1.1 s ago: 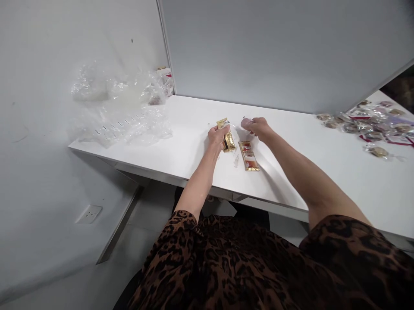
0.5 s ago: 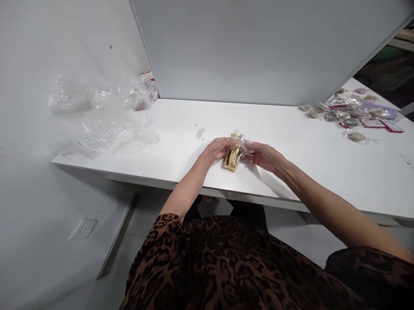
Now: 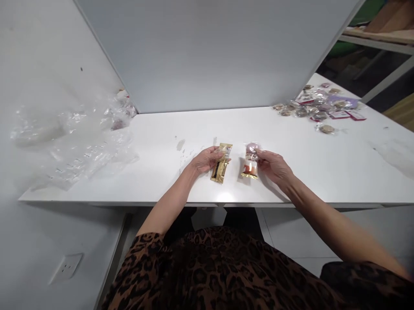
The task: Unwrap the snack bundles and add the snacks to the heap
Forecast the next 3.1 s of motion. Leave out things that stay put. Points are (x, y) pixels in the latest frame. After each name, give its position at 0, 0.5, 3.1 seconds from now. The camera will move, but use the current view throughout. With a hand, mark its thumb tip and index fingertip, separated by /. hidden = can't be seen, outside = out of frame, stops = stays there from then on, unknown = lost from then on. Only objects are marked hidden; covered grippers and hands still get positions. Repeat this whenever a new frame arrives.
red and gold snack packet: (250, 167) (316, 97) hidden
small clear-wrapped purple snack: (252, 152) (323, 86) hidden
left hand: (227, 154)/(225, 149) (220, 147)/(218, 145) (242, 142)/(244, 144)
right hand: (254, 152)/(258, 154) (324, 82)/(328, 85) unknown

